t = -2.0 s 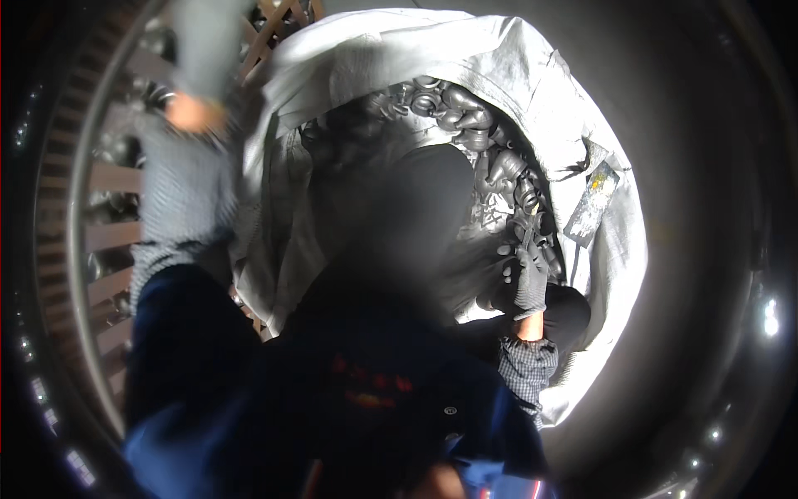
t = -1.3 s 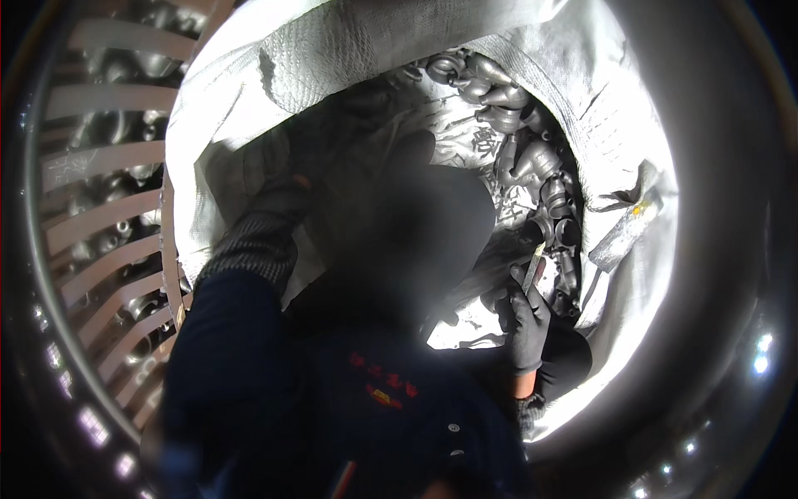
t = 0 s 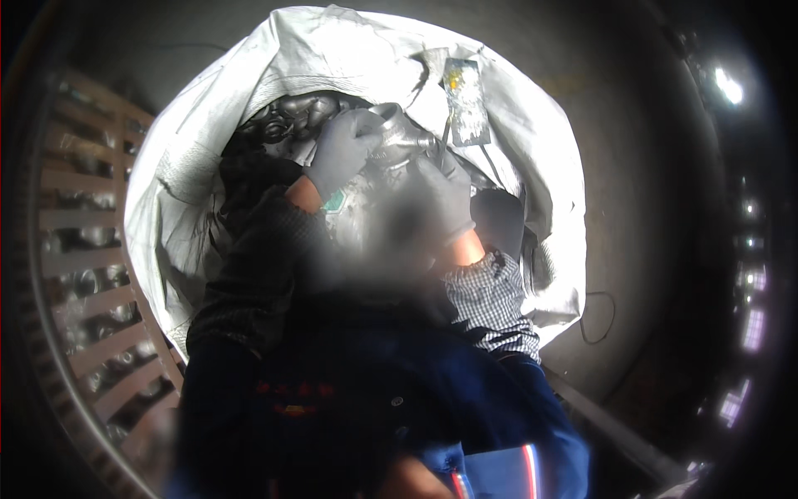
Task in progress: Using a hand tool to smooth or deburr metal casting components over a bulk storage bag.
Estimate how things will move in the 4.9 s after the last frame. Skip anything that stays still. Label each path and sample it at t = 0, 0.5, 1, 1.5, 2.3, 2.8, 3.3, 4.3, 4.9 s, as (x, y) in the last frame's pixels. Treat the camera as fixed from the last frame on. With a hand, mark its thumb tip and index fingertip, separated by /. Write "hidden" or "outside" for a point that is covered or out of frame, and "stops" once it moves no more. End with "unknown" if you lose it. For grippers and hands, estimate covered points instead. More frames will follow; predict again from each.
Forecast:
thin metal hand file: (443, 143) (449, 155) (438, 154) (444, 157) (397, 159) (393, 160) (393, 155) (393, 169) (393, 169)
grey metal valve casting: (394, 135) (388, 183) (395, 180) (405, 176) (381, 138) (381, 135) (385, 136) (382, 143) (383, 143)
left hand: (375, 136)/(376, 125) (364, 138)/(376, 139) (377, 141)/(392, 144) (390, 193)/(406, 176) (374, 165)/(387, 157) (373, 157)/(385, 142) (373, 154)/(387, 145) (370, 155)/(381, 140) (373, 155)/(383, 140)
right hand: (419, 161)/(416, 151) (425, 178)/(423, 175) (411, 182)/(413, 164) (415, 177)/(419, 162) (418, 197)/(413, 168) (409, 204)/(399, 174) (410, 197)/(403, 171) stops

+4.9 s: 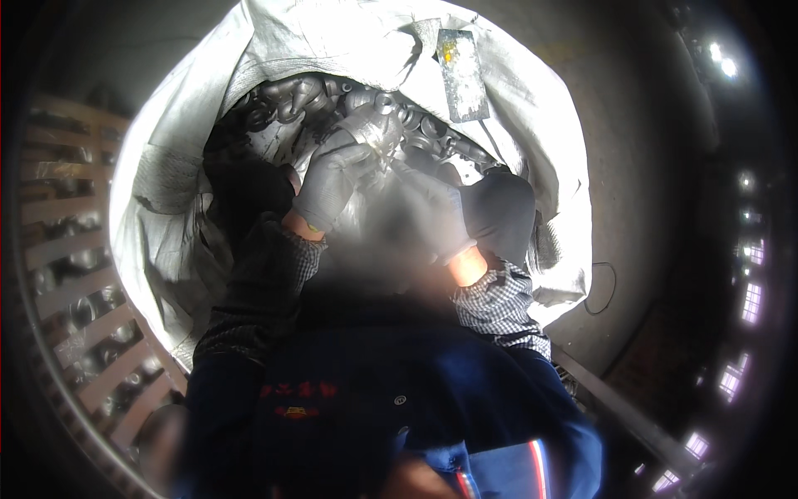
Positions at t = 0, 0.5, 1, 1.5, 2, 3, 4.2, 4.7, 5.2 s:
thin metal hand file: (385, 160) (433, 144) (432, 147) (417, 155) (435, 151) (452, 145) (429, 152) (422, 151) (419, 153)
left hand: (362, 147)/(372, 127) (362, 143)/(369, 127) (353, 141)/(368, 127) (353, 156)/(370, 130) (338, 123)/(346, 118) (346, 124)/(361, 116) (295, 135)/(302, 129) unknown
right hand: (406, 187)/(398, 163) (428, 171)/(422, 155) (415, 170)/(410, 161) (399, 184)/(393, 166) (411, 179)/(406, 175) (436, 156)/(417, 162) (429, 155)/(408, 166) (417, 168)/(401, 163) (416, 169)/(399, 177)

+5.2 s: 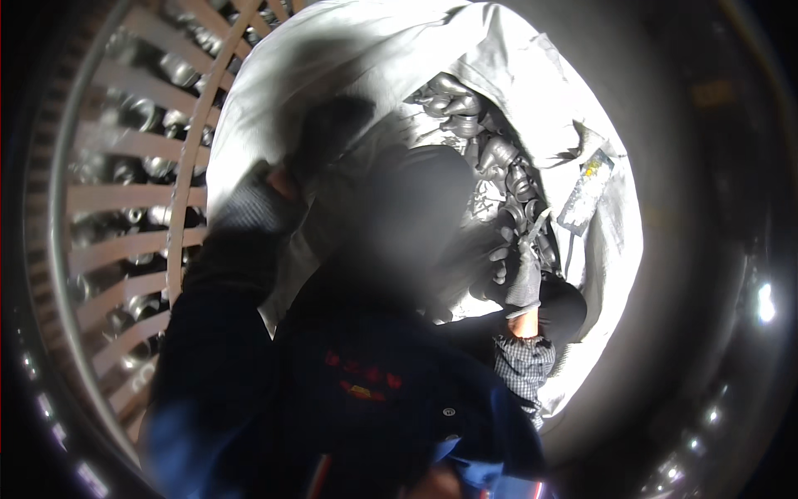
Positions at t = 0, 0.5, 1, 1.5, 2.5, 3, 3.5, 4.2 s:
thin metal hand file: (535, 230) (522, 231) (516, 233) (519, 227) (512, 221) (506, 212) (524, 217) (550, 224)
grey metal valve casting: hidden hidden hidden hidden (340, 161) (335, 161) (442, 137) (505, 195)
left hand: (366, 114)/(368, 103) (291, 150)/(294, 147) (374, 162)/(376, 160) (358, 176)/(360, 175) (329, 146)/(329, 146) (389, 122)/(387, 117) (410, 128)/(426, 127) (489, 173)/(499, 164)
right hand: (526, 240)/(505, 235) (507, 243)/(491, 238) (501, 246)/(486, 239) (503, 241)/(486, 236) (498, 231)/(484, 225) (492, 225)/(477, 222) (506, 229)/(501, 220) (531, 227)/(520, 220)

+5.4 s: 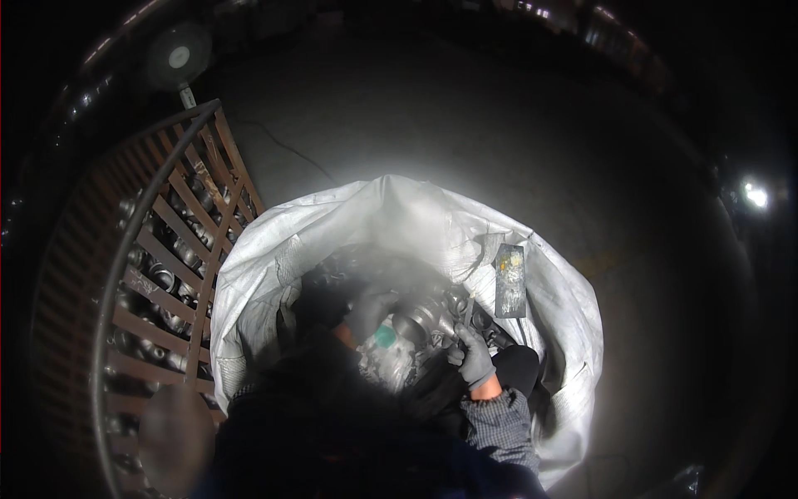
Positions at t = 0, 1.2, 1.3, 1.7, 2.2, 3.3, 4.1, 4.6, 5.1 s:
thin metal hand file: (468, 313) (479, 311) (479, 311) (478, 310) (476, 317) (436, 320) (433, 330) (434, 316) (443, 319)
grey metal valve casting: (423, 319) (435, 306) (435, 307) (434, 308) (434, 334) (424, 308) stops
left hand: (395, 299)/(404, 283) (411, 286)/(417, 293) (412, 285)/(418, 292) (413, 284)/(416, 294) (430, 326)/(432, 326) (413, 297)/(417, 293) (412, 300)/(421, 296) (409, 300)/(417, 299) (410, 307)/(419, 305)
right hand: (460, 328)/(451, 333) (469, 324)/(462, 340) (470, 323)/(462, 339) (469, 326)/(459, 339) (466, 332)/(461, 336) (446, 346)/(444, 324) (443, 346)/(434, 343) (447, 339)/(445, 322) (454, 342)/(449, 324)

